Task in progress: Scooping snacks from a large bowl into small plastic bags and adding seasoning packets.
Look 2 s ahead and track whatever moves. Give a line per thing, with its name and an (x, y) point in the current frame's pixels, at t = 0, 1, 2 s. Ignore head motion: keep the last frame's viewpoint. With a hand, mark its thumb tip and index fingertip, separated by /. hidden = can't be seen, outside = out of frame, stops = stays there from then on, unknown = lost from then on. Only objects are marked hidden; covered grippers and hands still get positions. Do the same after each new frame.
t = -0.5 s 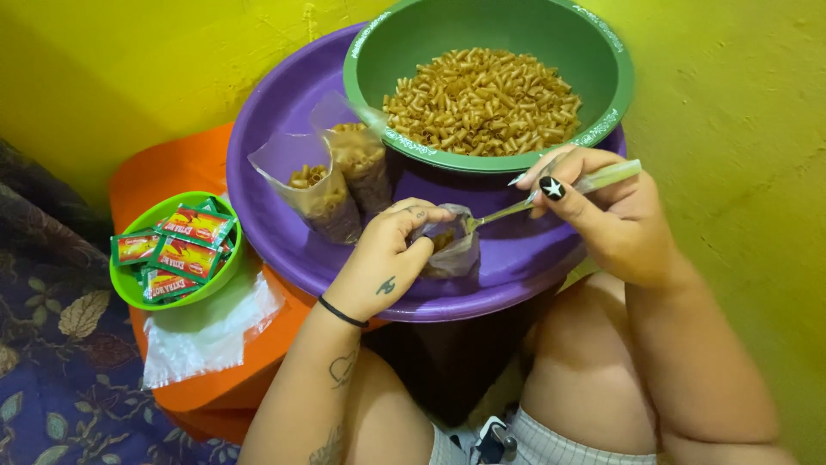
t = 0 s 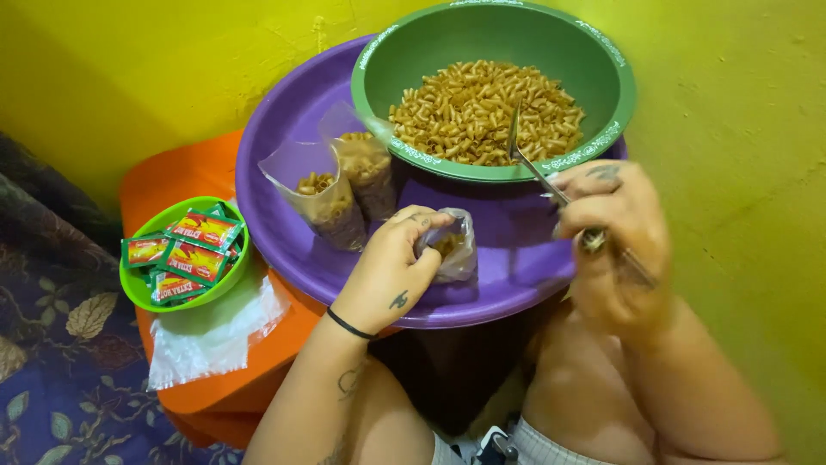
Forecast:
metal spoon with pale handle: (572, 211) (569, 230) (569, 230)
small clear plastic bag partly filled with snacks: (450, 248) (440, 234) (443, 243)
left hand: (427, 254)/(447, 225) (419, 242)/(439, 211) (429, 232)/(411, 215)
right hand: (575, 229)/(556, 234) (470, 224)/(466, 220) (469, 220)/(454, 221)

